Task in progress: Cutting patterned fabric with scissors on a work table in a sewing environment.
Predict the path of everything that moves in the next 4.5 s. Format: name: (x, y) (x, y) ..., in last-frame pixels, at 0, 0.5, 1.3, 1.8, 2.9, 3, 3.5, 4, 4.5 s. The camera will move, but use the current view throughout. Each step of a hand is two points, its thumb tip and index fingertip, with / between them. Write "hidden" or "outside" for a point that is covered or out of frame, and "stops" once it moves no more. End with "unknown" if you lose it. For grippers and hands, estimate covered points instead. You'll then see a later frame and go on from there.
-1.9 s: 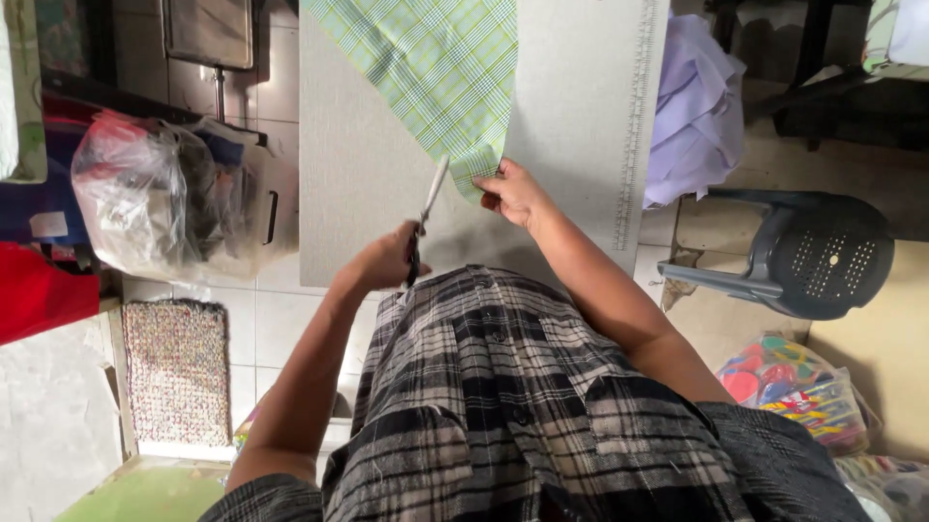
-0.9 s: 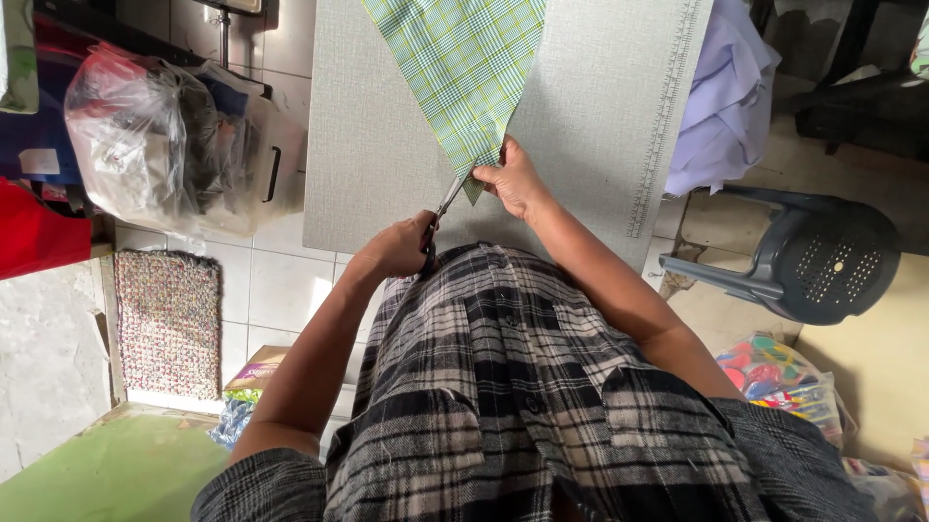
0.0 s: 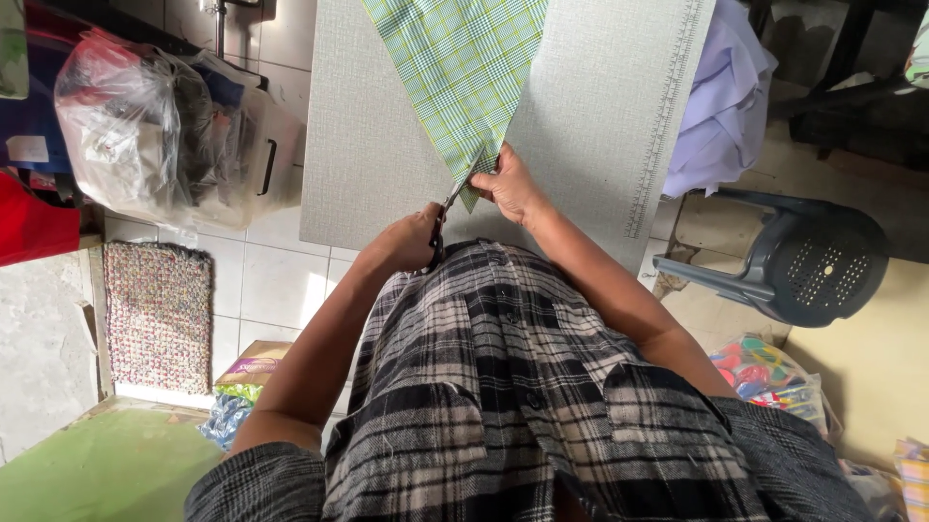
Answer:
metal scissors with dark handles: (444, 209) (441, 212) (443, 212) (446, 210) (450, 205) (452, 203) (459, 199) (467, 189) (467, 190)
green plaid fabric piece: (466, 58) (462, 58) (463, 66) (462, 71) (467, 76) (468, 74) (467, 81) (469, 85) (473, 90)
left hand: (453, 257)/(441, 224) (441, 259)/(434, 232) (433, 251)/(436, 226) (436, 248)/(436, 221) (438, 247)/(438, 213) (439, 245)/(439, 214) (448, 236)/(445, 216) (452, 227)/(456, 198) (451, 231)/(454, 207)
right hand: (465, 182)/(478, 149) (469, 174)/(482, 140) (469, 177)/(481, 140) (471, 171)/(484, 142) (491, 155)/(501, 125) (489, 158)/(501, 125) (493, 166)/(508, 128) (503, 154)/(517, 111) (512, 146)/(527, 106)

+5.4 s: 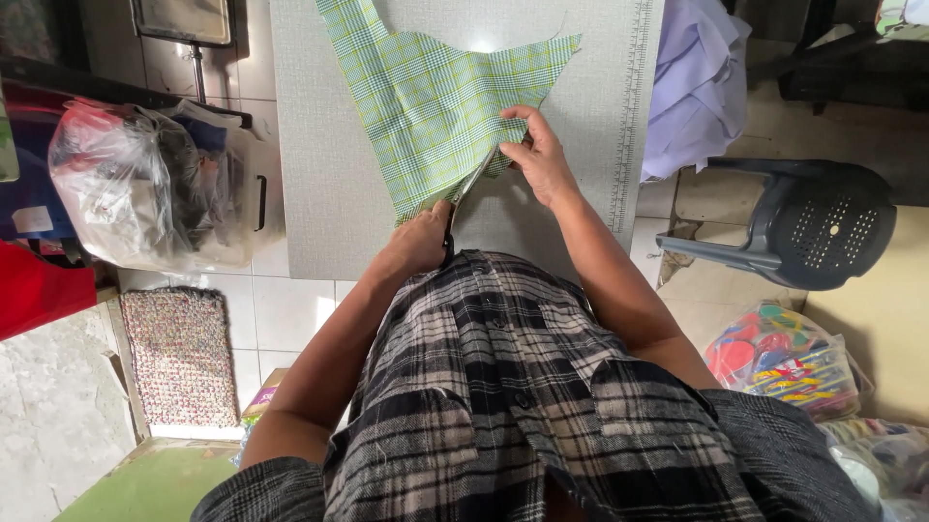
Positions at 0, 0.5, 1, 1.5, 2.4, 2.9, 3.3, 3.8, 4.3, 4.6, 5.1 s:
metal scissors with dark handles: (456, 202) (467, 187) (464, 180) (464, 202) (478, 168) (472, 172) (479, 162) (477, 171) (491, 160) (484, 161) (491, 153)
green plaid fabric piece: (436, 115) (441, 107) (432, 105) (433, 128) (450, 103) (451, 101) (450, 100) (455, 103) stops
left hand: (447, 246)/(445, 218) (456, 234)/(455, 202) (465, 231)/(458, 197) (464, 238)/(464, 212) (469, 218)/(471, 192) (467, 224)/(467, 186) (475, 220)/(471, 179) (469, 227)/(470, 190) (474, 208)/(483, 180) (473, 217)/(474, 178) (478, 215)/(482, 176)
right hand: (507, 145)/(519, 109) (505, 149)/(504, 101) (493, 152)/(496, 101) (498, 143)/(507, 101) (520, 129)/(527, 78) (514, 121)/(522, 69) (512, 134)/(526, 79) (528, 116)/(542, 72) (535, 112)/(542, 69) (531, 121)/(542, 67) (526, 130)/(542, 71)

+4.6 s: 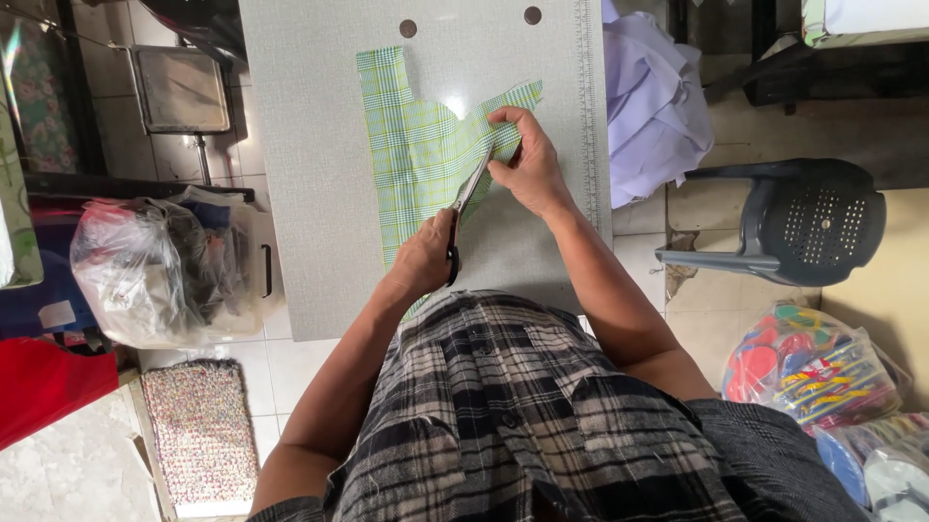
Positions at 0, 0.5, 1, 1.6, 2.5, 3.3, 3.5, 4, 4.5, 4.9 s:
metal scissors with dark handles: (459, 206) (463, 199) (472, 196) (473, 186) (403, 158) (382, 164) (386, 170) (402, 140) (427, 196) (432, 258)
green plaid fabric piece: (427, 162) (425, 161) (427, 164) (428, 164) (425, 172) (425, 172) (425, 172) (433, 157) (460, 83) (459, 87)
green plaid fabric strip: hidden hidden hidden hidden (493, 223) outside outside hidden hidden hidden
left hand: (456, 259)/(452, 222) (460, 257)/(458, 221) (469, 249)/(465, 213) (467, 240)/(466, 203) (390, 194)/(393, 166) (374, 205)/(369, 163) (377, 204)/(372, 164) (410, 178)/(398, 152) (452, 240)/(429, 207) (439, 308)/(426, 280)
right hand: (492, 167)/(493, 119) (490, 175)/(494, 123) (501, 161)/(506, 115) (496, 164)/(511, 113) (514, 178)/(510, 173) outside outside (471, 185)/(463, 156) (497, 137)/(502, 113) (490, 207)/(501, 197)

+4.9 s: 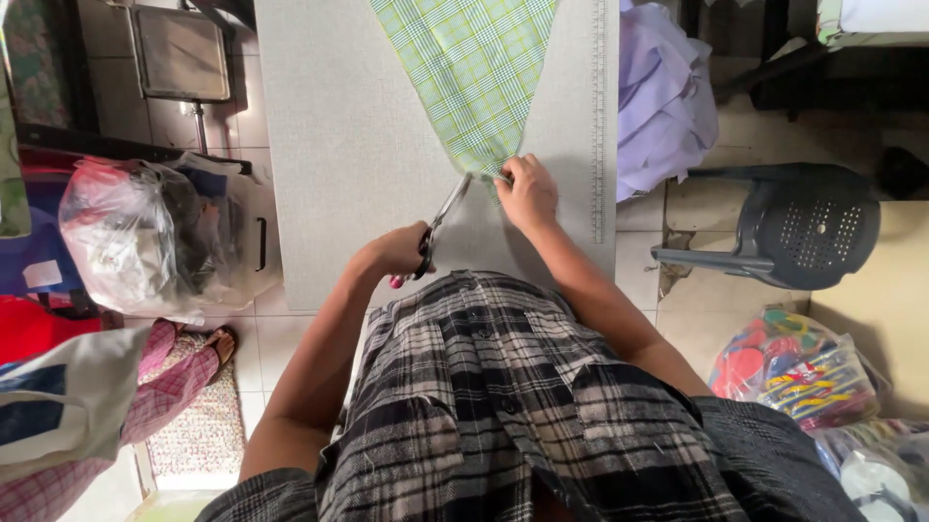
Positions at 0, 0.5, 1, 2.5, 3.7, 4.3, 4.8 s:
green plaid fabric piece: (472, 55) (470, 76) (468, 90) (466, 90) (458, 108) (459, 111) (451, 121)
left hand: (439, 279)/(427, 252) (421, 286)/(420, 259) (439, 279)/(438, 254) (433, 282)/(437, 255) (435, 279)/(432, 252) (432, 277)/(430, 251) (433, 269)/(432, 247)
right hand: (495, 183)/(507, 173) (477, 185)/(490, 157) (467, 194)/(477, 169) (464, 207)/(481, 177) (468, 202)/(476, 166) (471, 194)/(489, 158) (476, 195)/(479, 157)

